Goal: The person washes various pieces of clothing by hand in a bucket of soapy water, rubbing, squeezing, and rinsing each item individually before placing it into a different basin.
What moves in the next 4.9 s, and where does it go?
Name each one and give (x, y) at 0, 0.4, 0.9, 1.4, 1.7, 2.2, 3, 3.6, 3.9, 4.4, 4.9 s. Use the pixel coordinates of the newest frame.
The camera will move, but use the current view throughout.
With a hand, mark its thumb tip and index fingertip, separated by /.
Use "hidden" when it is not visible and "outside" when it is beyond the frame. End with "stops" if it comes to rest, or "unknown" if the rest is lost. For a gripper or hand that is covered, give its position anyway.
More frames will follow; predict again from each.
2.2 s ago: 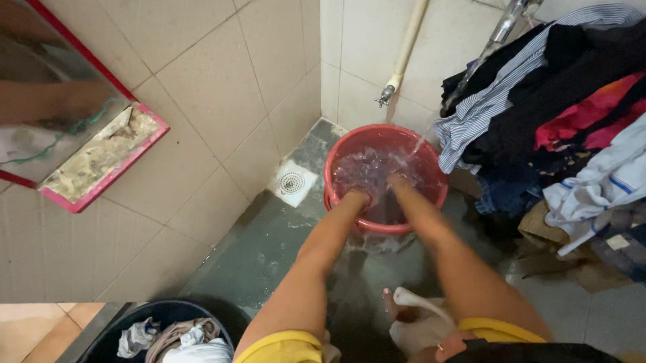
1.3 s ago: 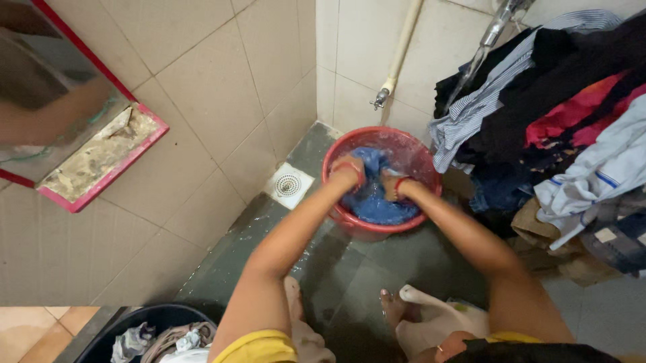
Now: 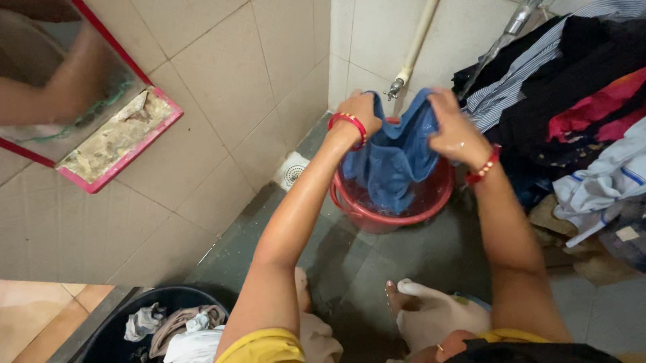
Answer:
small blue garment: (392, 156) (380, 196) (389, 199) (400, 148) (383, 186) (394, 193) (373, 172) (378, 168) (408, 129) (386, 150) (390, 130)
left hand: (378, 122)/(372, 112) (374, 189)/(370, 184) (371, 196)/(371, 190) (390, 135)/(392, 126) (392, 144)/(395, 134) (392, 157)/(393, 139) (371, 149)/(375, 155) (386, 179)/(380, 141) (392, 142)/(391, 121) (375, 116)/(378, 129) (374, 122)/(387, 122)
right hand: (429, 139)/(422, 101) (386, 191)/(378, 174) (385, 181)/(368, 161) (413, 150)/(414, 87) (381, 164)/(376, 141) (360, 180)/(356, 170) (378, 165)/(371, 160) (388, 163)/(379, 153) (447, 109)/(440, 105) (406, 134)/(385, 133) (376, 126)/(393, 102)

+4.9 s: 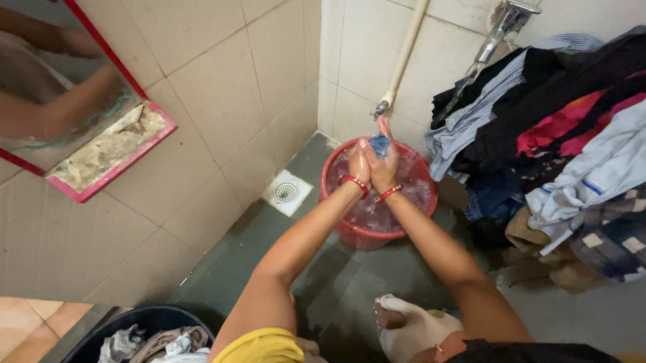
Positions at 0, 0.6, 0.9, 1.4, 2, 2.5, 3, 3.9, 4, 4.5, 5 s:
small blue garment: (378, 146) (382, 161) (370, 175) (183, 305) outside stops
pale blue garment with blue trim: (591, 171) (591, 171) (591, 171) (591, 171) (591, 171) outside (530, 120) (383, 181) (392, 177) (391, 171) (395, 188)
left hand: (363, 139)/(376, 139) (374, 152)/(381, 151) (370, 155)/(369, 154) (172, 341)/(156, 329) (305, 249)/(293, 221) (395, 145)/(386, 139) (418, 158)/(414, 133) (391, 146)/(385, 149) (377, 136)/(368, 147) (358, 102)/(360, 120) (370, 182)/(366, 170)
right hand: (365, 142)/(381, 120) (387, 148)/(379, 149) (375, 150)/(364, 148) (332, 197)/(326, 199) (394, 194)/(394, 181) outside outside (394, 168)/(399, 156) (411, 154)/(412, 152) (448, 124)/(449, 110) (435, 128)/(434, 131)

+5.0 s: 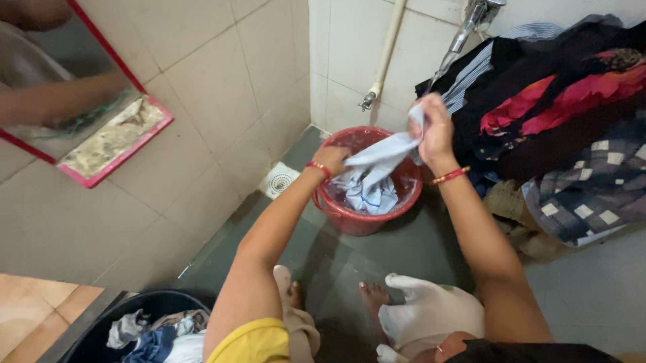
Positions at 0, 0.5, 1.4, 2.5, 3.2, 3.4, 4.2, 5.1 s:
pale blue garment with blue trim: (376, 171) (359, 187) (366, 131) (355, 148) (353, 194) (359, 196) (365, 142) (359, 138)
left hand: (355, 168)/(352, 157) (351, 202)/(346, 196) (345, 103)/(342, 94) (341, 153)/(342, 151) (334, 158)/(339, 151) (336, 162)/(342, 156) (338, 162)/(341, 154) (338, 161)/(340, 149)
right hand: (413, 113)/(412, 116) (357, 195)/(359, 188) (411, 102)/(406, 99) (369, 110)/(369, 111) (338, 183)/(344, 184) (337, 179)/(342, 180) (376, 98)/(378, 104) (374, 91)/(379, 97)

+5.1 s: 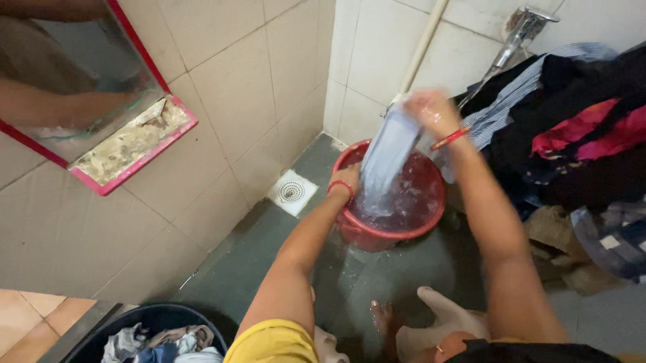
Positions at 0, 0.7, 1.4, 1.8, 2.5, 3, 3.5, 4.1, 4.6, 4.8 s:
pale blue garment with blue trim: (388, 156) (372, 204) (392, 144) (410, 146) (408, 141) (410, 145) (418, 150) (242, 260) outside outside
plain pale blue garment: hidden hidden hidden hidden hidden hidden hidden hidden (378, 187) (387, 169)
left hand: (356, 177)/(359, 164) (354, 177)/(356, 172) (368, 164)/(385, 169) (368, 156)/(393, 156) (390, 133)/(400, 130) (385, 132)/(390, 142) (397, 134)/(404, 147) (223, 234)/(213, 237) (255, 259)/(249, 245) (347, 208)/(343, 176)
right hand: (405, 107)/(408, 113) (369, 204)/(373, 204) (413, 89)/(409, 97) (437, 79)/(430, 89) (393, 131)/(414, 109) (405, 136)/(377, 139) (410, 141)/(391, 144) (362, 209)/(366, 205) (374, 171)/(374, 167) (402, 130)/(405, 125)

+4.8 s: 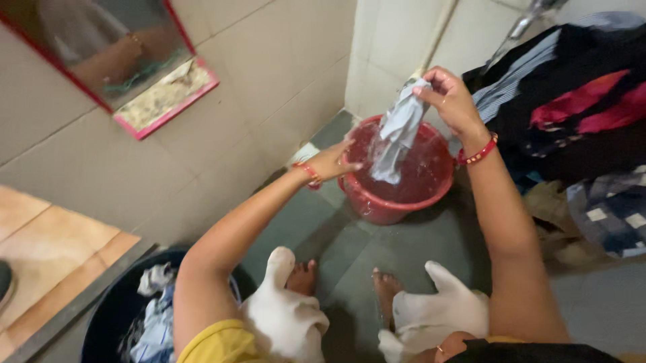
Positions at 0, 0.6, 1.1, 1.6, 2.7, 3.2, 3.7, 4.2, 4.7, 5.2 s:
plain pale blue garment: (397, 133) (407, 133) (405, 105) (378, 148) (389, 118) (385, 146) (398, 118) (374, 163) (381, 149) (393, 114)
left hand: (354, 169)/(354, 139) (409, 112)/(405, 116) (371, 83)/(373, 79) (374, 180)/(372, 178) (377, 101)/(377, 95) (381, 179)/(377, 180) (380, 135)/(384, 143) (361, 130)/(372, 136) (362, 133)/(377, 140) (380, 134)/(397, 131)
right hand: (415, 94)/(419, 89) (427, 125)/(428, 94) (441, 103)/(447, 104) (386, 189)/(381, 171) (417, 127)/(423, 121) (376, 178)/(375, 175) (415, 86)/(420, 84) (379, 170)/(376, 166) (386, 145)/(387, 146) (412, 77)/(411, 82)

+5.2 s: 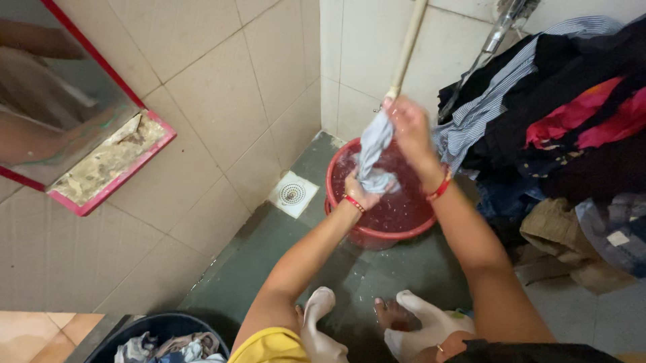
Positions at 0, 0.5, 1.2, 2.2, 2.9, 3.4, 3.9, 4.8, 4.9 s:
plain pale blue garment: (374, 153) (370, 146) (384, 152) (371, 157) (173, 357) outside stops
red and black patterned garment: (585, 119) (585, 119) (585, 119) (585, 119) (585, 119) (585, 119) (625, 95) (405, 134) (404, 143)
left hand: (362, 162)/(380, 158) (366, 146)/(377, 138) (385, 135)/(384, 124) (368, 149)/(374, 150) outside/(155, 355) (371, 240)/(362, 205) (460, 161)/(452, 134) (350, 101)/(358, 94) (371, 99)/(379, 88)
right hand: (388, 110)/(388, 115) (366, 148)/(374, 132) (389, 147)/(383, 133) (374, 144)/(366, 152) (303, 210)/(300, 210) (438, 182)/(438, 178) outside (500, 115)/(494, 95) (463, 134)/(467, 100)

